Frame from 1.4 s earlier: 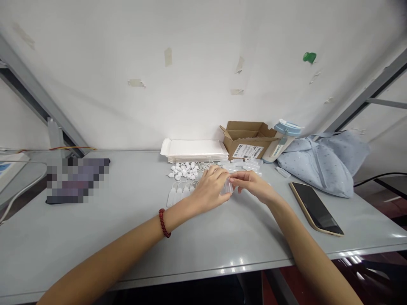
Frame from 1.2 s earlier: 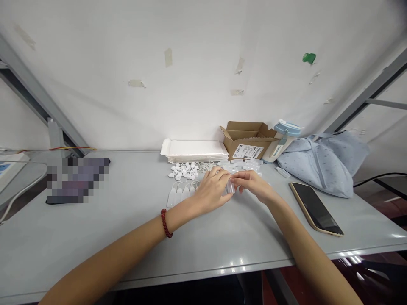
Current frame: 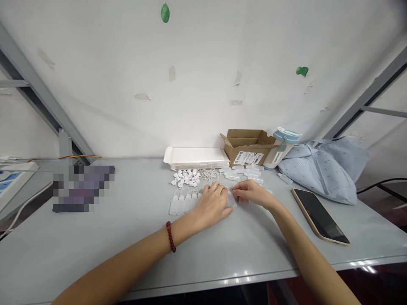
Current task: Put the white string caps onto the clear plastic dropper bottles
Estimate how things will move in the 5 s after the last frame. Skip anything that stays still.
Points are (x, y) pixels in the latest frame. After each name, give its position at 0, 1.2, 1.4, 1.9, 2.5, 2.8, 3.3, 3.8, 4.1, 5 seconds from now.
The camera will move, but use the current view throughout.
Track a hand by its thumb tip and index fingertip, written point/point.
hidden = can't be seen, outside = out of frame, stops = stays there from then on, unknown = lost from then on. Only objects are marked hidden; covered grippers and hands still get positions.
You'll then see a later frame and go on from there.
clear plastic dropper bottle: (285, 179) (285, 179) (285, 179) (283, 176) (259, 162) (209, 172) (203, 191) (202, 192) (204, 189) (201, 190)
white string cap: hidden hidden hidden (207, 171) (195, 174) (182, 174) (186, 180) (187, 180) (184, 179) (193, 186)
left hand: (233, 208)/(229, 196) (201, 179)/(203, 184) (200, 178)/(203, 182) (204, 172)/(210, 171) (195, 175)/(199, 174) (182, 176)/(184, 176) (186, 180)/(188, 178) (187, 181)/(188, 179) (185, 179)/(185, 178) (197, 189)/(197, 186)
right hand: (233, 193)/(231, 196) (245, 177)/(241, 177) (252, 178)/(249, 176) (284, 182)/(282, 174) (255, 165)/(255, 160) (212, 176)/(210, 170) (204, 192)/(201, 185) stops

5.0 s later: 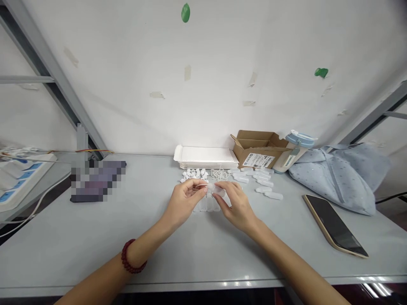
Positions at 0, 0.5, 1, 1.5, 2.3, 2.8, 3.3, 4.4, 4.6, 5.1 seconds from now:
clear plastic dropper bottle: (217, 190) (217, 191) (217, 193) (220, 190) (247, 174) (247, 189) (248, 199) stops
white string cap: (205, 186) (205, 186) (205, 190) (211, 189) hidden hidden hidden hidden hidden (241, 188)
left hand: (209, 188)/(208, 186) (210, 189)/(209, 186) (213, 192)/(211, 191) (213, 195)/(212, 198) (247, 180)/(248, 169) (249, 196)/(247, 187) (251, 205)/(247, 197) (250, 207)/(246, 199) (252, 208)/(247, 199) (216, 169)/(218, 170)
right hand: (217, 193)/(213, 185) (217, 194)/(212, 187) (216, 196)/(211, 189) (219, 192)/(217, 182) (248, 170)/(242, 171) (248, 183)/(247, 187) (249, 195)/(248, 200) (252, 194)/(249, 198) (253, 193)/(248, 197) (256, 194)/(248, 196)

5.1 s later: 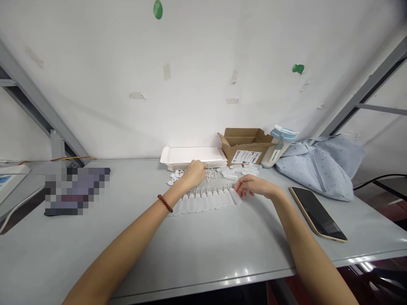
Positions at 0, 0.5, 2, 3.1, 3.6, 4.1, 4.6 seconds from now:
clear plastic dropper bottle: (230, 176) (230, 176) (231, 176) (204, 188) (202, 192) (204, 192) (203, 198)
white string cap: hidden hidden (211, 165) (194, 186) (191, 192) (198, 194) (192, 197)
left hand: (204, 169)/(206, 170) (200, 170)/(208, 169) (210, 167)/(216, 164) (194, 182)/(196, 181) (197, 186)/(200, 190) (196, 190)/(202, 195) (200, 191)/(190, 209)
right hand: (244, 190)/(237, 193) (243, 189)/(238, 192) (233, 178)/(229, 176) (209, 191)/(207, 187) (207, 196)/(204, 192) (207, 196)/(204, 191) (208, 201)/(200, 194)

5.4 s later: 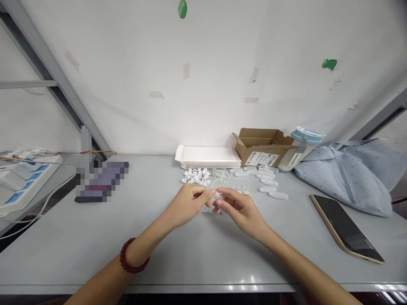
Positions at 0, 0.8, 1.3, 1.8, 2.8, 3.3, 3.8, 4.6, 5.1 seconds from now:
clear plastic dropper bottle: (216, 198) (223, 192) (220, 203) (183, 242) (178, 238) stops
white string cap: (214, 187) (223, 185) (215, 191) (187, 220) (183, 218) stops
left hand: (216, 191)/(207, 209) (224, 206)/(229, 191) (213, 211)/(219, 196) (177, 252)/(185, 228) (174, 249)/(184, 222) (205, 186)/(208, 185) (212, 178)/(218, 179) (210, 180)/(218, 179) (209, 181)/(217, 182)
right hand: (219, 202)/(212, 192) (225, 190)/(220, 187) (216, 201)/(210, 194) (195, 250)/(186, 235) (200, 239)/(191, 230) (231, 185)/(226, 187) (249, 178)/(242, 172) (244, 180)/(241, 177) (250, 176)/(241, 173)

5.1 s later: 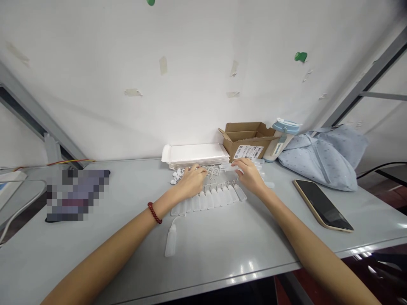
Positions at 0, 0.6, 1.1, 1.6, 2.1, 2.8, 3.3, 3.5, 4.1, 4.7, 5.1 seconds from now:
clear plastic dropper bottle: (229, 168) (227, 166) (225, 168) (225, 168) (223, 171) (221, 174) (209, 196) (202, 208) (181, 247) (180, 243) (179, 242)
white string cap: hidden (207, 169) (213, 164) (217, 165) (219, 164) (218, 167) (209, 186) (203, 195) (184, 222) (182, 221) (181, 220)
left hand: (199, 180)/(208, 179) (199, 177)/(210, 175) (210, 170)/(219, 160) (217, 172)/(221, 162) (219, 172)/(223, 168) (219, 170)/(222, 178) (210, 208)/(211, 193) (201, 241)/(204, 220) (176, 256)/(188, 233) (172, 255)/(185, 227) (166, 257)/(177, 224)
right hand: (238, 170)/(230, 168) (229, 170)/(233, 170) (225, 171)/(231, 172) (225, 170)/(230, 168) (223, 175)/(221, 163) (220, 178)/(222, 171) (207, 202)/(212, 195) (193, 230)/(198, 221) (186, 250)/(187, 242) (187, 256)/(187, 239) (185, 264)/(186, 240)

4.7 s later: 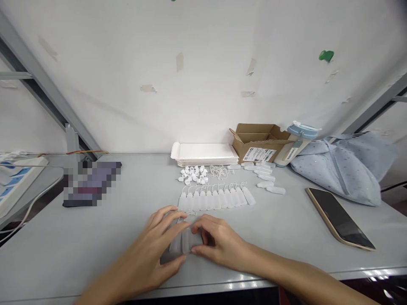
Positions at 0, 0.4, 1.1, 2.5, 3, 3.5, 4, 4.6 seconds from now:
clear plastic dropper bottle: hidden hidden (249, 167) (242, 165) (239, 168) (234, 167) (228, 171) (228, 176)
white string cap: hidden hidden hidden hidden (214, 164) (219, 161) (220, 168) (224, 169)
left hand: (177, 251)/(192, 225) (171, 252)/(184, 221) (178, 248)/(185, 222) (210, 173)/(218, 174) (209, 165)/(219, 162) (215, 162)/(219, 160) (223, 167)/(223, 166) (225, 172)/(228, 170)
right hand: (193, 254)/(193, 237) (190, 262)/(192, 238) (193, 254)/(193, 238) (242, 171)/(235, 167) (241, 173)/(236, 168) (237, 169)/(235, 166) (231, 175)/(230, 171) (229, 182)/(226, 170)

